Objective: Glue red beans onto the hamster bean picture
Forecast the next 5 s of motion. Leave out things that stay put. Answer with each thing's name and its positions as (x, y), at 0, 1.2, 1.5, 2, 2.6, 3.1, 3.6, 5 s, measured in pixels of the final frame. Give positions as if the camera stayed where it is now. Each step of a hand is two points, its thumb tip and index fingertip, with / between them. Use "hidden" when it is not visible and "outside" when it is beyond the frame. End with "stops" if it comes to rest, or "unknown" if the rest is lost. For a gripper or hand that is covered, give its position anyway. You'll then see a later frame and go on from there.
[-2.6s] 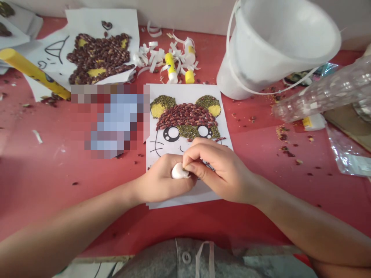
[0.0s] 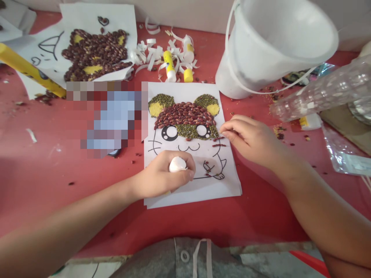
yellow glue stick: (177, 167) (165, 171) (163, 171) (160, 172) stops
left hand: (195, 174)/(189, 179) (175, 149)/(197, 141) (170, 147)/(197, 136) (165, 147)/(194, 139) (164, 146)/(190, 136) (166, 146)/(198, 134) (166, 148)/(198, 139) (166, 148)/(195, 139)
right hand: (224, 132)/(221, 136) (201, 143)/(206, 151) (200, 147)/(210, 156) (198, 145)/(193, 149) (191, 151)/(195, 160) (189, 151)/(189, 159) (220, 126)/(218, 131) (220, 132)/(218, 135)

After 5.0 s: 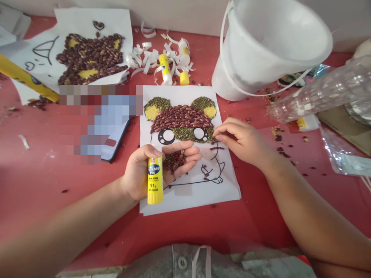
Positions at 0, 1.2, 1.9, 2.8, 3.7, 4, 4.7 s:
yellow glue stick: (155, 178) (154, 177) (154, 178) (151, 182) (152, 179) (152, 181) (162, 179)
handful of red beans: (174, 161) (173, 161) (174, 160) (174, 163) (173, 162) (172, 165) (176, 170)
left hand: (162, 154)/(191, 144) (161, 153)/(191, 143) (160, 154)/(192, 143) (157, 155)/(185, 144) (154, 152)/(186, 134) (156, 153)/(182, 143) (184, 162)/(188, 163)
right hand: (218, 135)/(215, 138) (226, 136)/(210, 138) (229, 127)/(234, 128) (191, 145)/(185, 153) (186, 157)/(183, 162) (187, 158)/(187, 164) (191, 157)/(191, 165)

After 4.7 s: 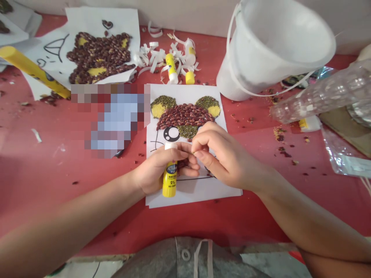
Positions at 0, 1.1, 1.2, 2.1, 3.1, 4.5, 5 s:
yellow glue stick: (170, 171) (179, 171) (179, 171) (176, 168) (175, 167) (170, 177) (167, 176)
single red bean: (193, 153) (186, 167) (186, 167) (225, 128) (216, 140) hidden hidden
left hand: (190, 156)/(194, 157) (201, 178)/(188, 181) (201, 179)/(188, 182) (205, 176)/(187, 176) (202, 169)/(187, 174) (203, 167)/(186, 172) (194, 159)/(180, 167)
right hand: (197, 152)/(198, 159) (189, 163)/(189, 171) (189, 163)/(189, 171) (227, 131)/(226, 134) (222, 140)/(215, 142) (224, 138)/(235, 159) (210, 138)/(209, 159)

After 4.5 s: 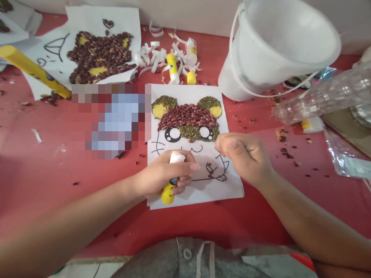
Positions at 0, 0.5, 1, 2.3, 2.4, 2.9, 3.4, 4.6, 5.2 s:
yellow glue stick: (172, 179) (169, 178) (168, 178) (157, 160) (157, 160) (162, 166) (163, 169) (169, 175) (175, 178)
left hand: (206, 169)/(188, 173) (196, 161)/(182, 168) (199, 162)/(182, 169) (169, 135)/(157, 147) (171, 136)/(160, 149) (178, 143)/(168, 157) (183, 148)/(169, 160) (197, 169)/(181, 175) (204, 186)/(187, 187)
right hand: (227, 139)/(237, 161) (213, 140)/(211, 160) (222, 134)/(214, 148) (213, 161)/(200, 158) (207, 166)/(196, 163) (192, 173)/(184, 156) (193, 169)/(188, 157) (195, 166)/(188, 153) (196, 165)/(189, 156)

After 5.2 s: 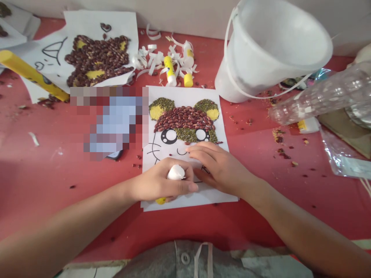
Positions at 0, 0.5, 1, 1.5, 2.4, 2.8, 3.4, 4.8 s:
yellow glue stick: (172, 181) (171, 181) (171, 182) (170, 182) (171, 182) (171, 181) (165, 178) (162, 179)
left hand: (200, 188)/(184, 189) (201, 189)/(184, 190) (201, 189)/(183, 191) (201, 189)/(183, 191) (200, 189)/(182, 191) (201, 189)/(184, 190) (188, 163)/(186, 169) (170, 153)/(197, 152)
right hand: (193, 167)/(186, 158) (202, 154)/(197, 153) (199, 154)/(188, 153) (182, 157)/(180, 150) (192, 171)/(184, 167) (199, 172)/(201, 176) (204, 154)/(207, 156) (191, 151)/(199, 163)

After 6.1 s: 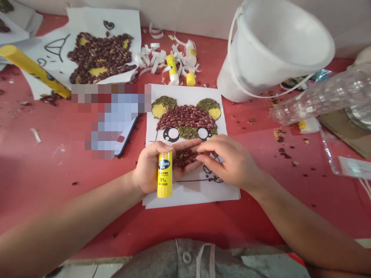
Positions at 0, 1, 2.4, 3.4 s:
yellow glue stick: (165, 172) (170, 180) (174, 180) (174, 178)
handful of red beans: (185, 158) (192, 165) hidden hidden
left hand: (171, 148)/(200, 141) (183, 158)/(199, 158) (209, 177)/(192, 177) (204, 180)/(194, 185)
right hand: (199, 155)/(199, 155) (191, 158)/(186, 161) (192, 155)/(193, 160) (193, 161)/(192, 170)

